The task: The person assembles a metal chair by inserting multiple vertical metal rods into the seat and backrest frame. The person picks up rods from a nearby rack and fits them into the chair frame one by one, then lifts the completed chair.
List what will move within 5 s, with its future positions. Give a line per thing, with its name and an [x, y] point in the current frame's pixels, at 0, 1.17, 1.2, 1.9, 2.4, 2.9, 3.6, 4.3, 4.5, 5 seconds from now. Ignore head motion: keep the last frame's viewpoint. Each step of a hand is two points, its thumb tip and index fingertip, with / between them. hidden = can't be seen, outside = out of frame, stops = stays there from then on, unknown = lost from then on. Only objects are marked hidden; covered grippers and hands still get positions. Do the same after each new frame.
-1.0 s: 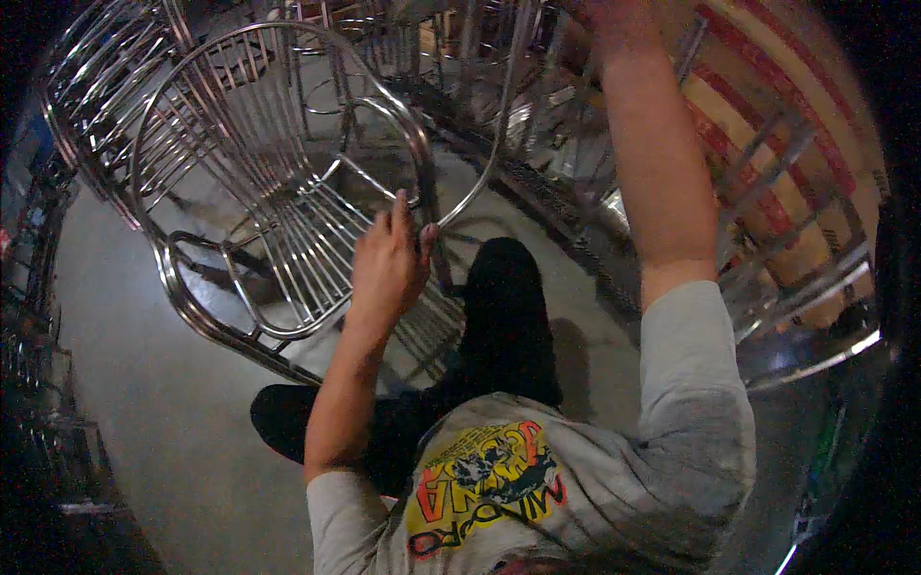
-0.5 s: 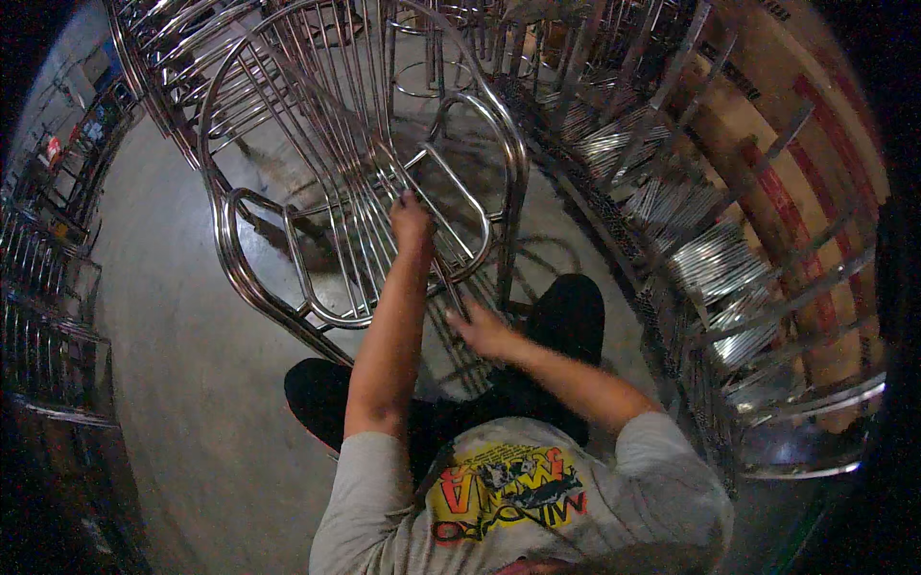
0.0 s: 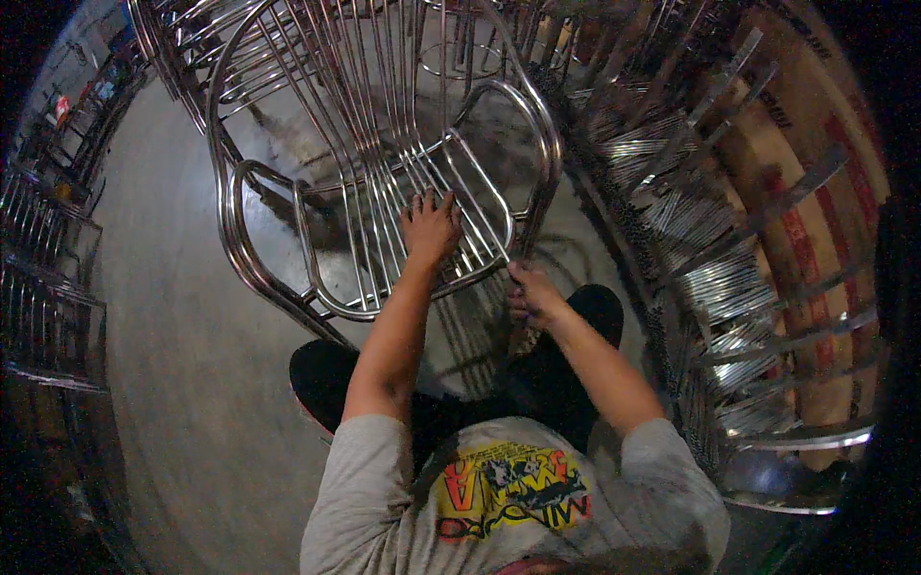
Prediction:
bent chrome rod: hidden [461, 61] [462, 48] [442, 149] [425, 143] [418, 159] [403, 166] [395, 168] [461, 187] hidden
left hand: [455, 214]/[447, 195] [494, 66]/[485, 57] [496, 43]/[484, 37] [468, 214]/[451, 189] [456, 209]/[441, 188] [443, 223]/[430, 200] [429, 225]/[418, 203] [422, 230]/[413, 208] [477, 247]/[472, 225] [523, 302]/[526, 287]
right hand: [511, 264]/[507, 269] [679, 189]/[697, 163] [684, 197]/[706, 170] [537, 255]/[534, 257] [516, 225]/[511, 228] [467, 228]/[478, 225] [457, 223]/[470, 222] [439, 216]/[455, 216] [491, 239]/[503, 241] [567, 340]/[576, 330]

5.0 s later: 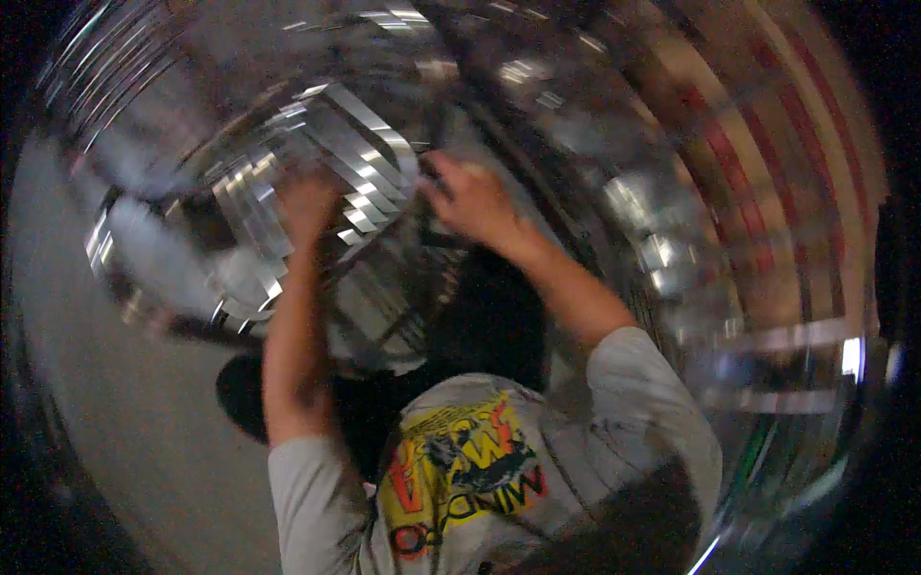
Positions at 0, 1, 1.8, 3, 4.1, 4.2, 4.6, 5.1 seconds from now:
left hand: [331, 189]/[322, 165] [358, 128]/[332, 105] [322, 173]/[292, 166] unknown
right hand: [425, 188]/[430, 160] [718, 224]/[721, 225] [715, 210]/[712, 216] [631, 300]/[546, 220] [73, 277]/[141, 258] [76, 316]/[140, 292] [128, 381]/[132, 337] [304, 418]/[302, 406]

